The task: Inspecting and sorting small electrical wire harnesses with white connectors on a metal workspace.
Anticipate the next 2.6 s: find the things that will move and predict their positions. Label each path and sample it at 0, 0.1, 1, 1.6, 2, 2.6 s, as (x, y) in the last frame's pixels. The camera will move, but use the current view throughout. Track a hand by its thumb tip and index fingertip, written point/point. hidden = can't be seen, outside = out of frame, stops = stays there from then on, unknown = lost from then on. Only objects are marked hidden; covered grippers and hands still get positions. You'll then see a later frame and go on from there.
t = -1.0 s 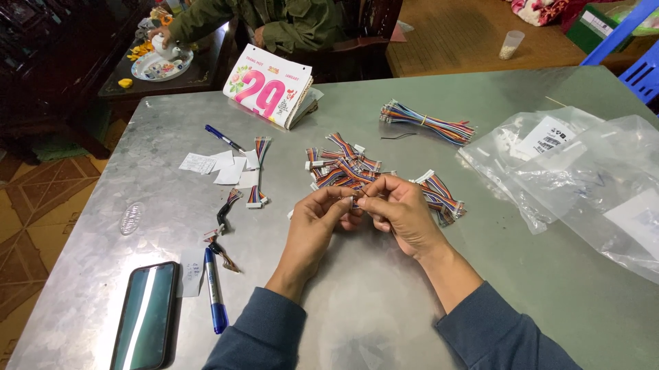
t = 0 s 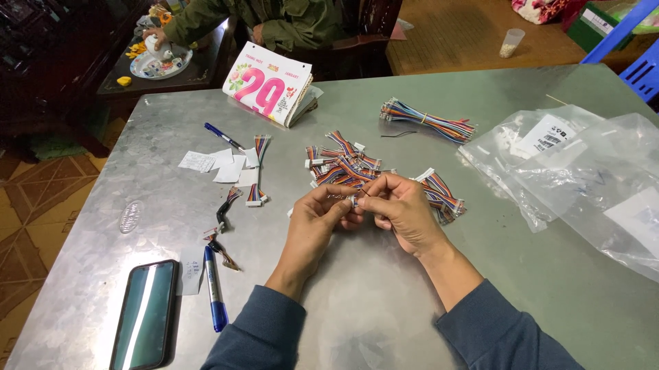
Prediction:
multicolored wire harness with white connector: (355, 200) (355, 200) (355, 200) (415, 191) hidden hidden
left hand: (348, 202)/(355, 189) (349, 202)/(355, 189) (349, 202)/(358, 189) (289, 199)/(297, 187) (313, 204)/(322, 191) (333, 208)/(332, 180)
right hand: (359, 203)/(368, 200) (358, 203)/(367, 198) (358, 203)/(366, 203) (403, 188)/(406, 190) (370, 190)/(365, 177) (381, 192)/(376, 192)

